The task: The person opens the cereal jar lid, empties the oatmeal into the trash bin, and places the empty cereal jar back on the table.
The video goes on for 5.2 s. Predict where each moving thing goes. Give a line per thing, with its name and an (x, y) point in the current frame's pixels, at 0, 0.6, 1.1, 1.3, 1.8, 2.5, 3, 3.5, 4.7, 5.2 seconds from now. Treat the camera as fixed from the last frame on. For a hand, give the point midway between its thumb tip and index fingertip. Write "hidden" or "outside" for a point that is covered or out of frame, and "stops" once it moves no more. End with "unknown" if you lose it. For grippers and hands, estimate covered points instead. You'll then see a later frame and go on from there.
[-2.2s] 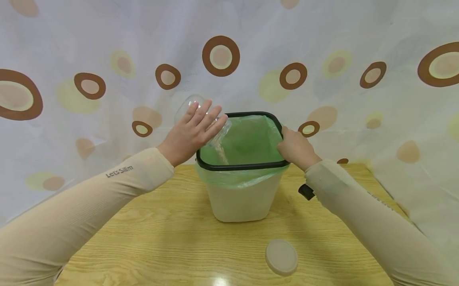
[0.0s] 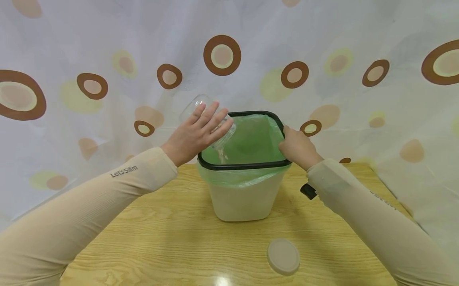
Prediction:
clear plastic cereal jar: (208, 122) (209, 122) (208, 122) (208, 122) (207, 122) (208, 124) (208, 124) (209, 124) (210, 108) (214, 117)

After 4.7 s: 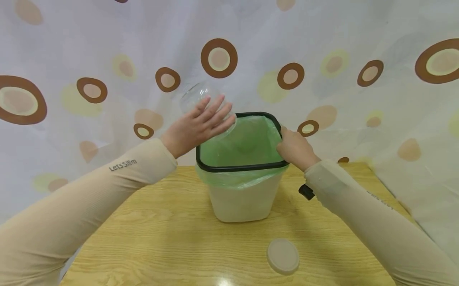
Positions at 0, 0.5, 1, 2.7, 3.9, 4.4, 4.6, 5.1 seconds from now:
clear plastic cereal jar: (208, 110) (211, 119) (211, 114) (216, 105) (218, 111) (212, 111) (209, 111) (203, 111)
left hand: (228, 123) (229, 130) (226, 119) (233, 117) (237, 120) unknown

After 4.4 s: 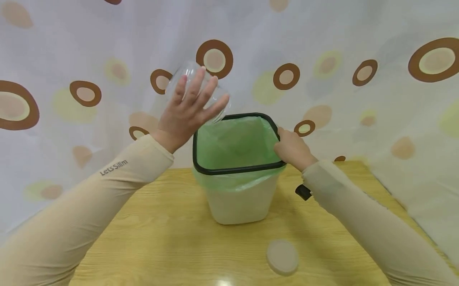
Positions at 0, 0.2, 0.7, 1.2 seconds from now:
clear plastic cereal jar: (208, 113) (206, 113) (199, 113) (177, 132)

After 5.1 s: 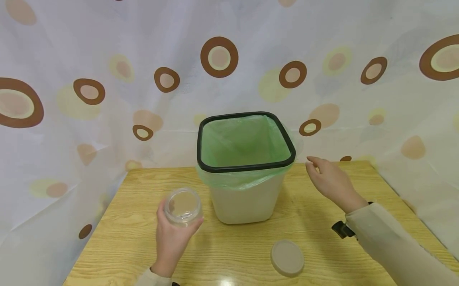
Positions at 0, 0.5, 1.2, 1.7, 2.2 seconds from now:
clear plastic cereal jar: (183, 211) (191, 219) (197, 227) (200, 232) (201, 234)
left hand: (192, 205) (199, 213) (205, 221) (207, 225) (207, 229)
right hand: (309, 159) (309, 160) (310, 165) (309, 168) (310, 173)

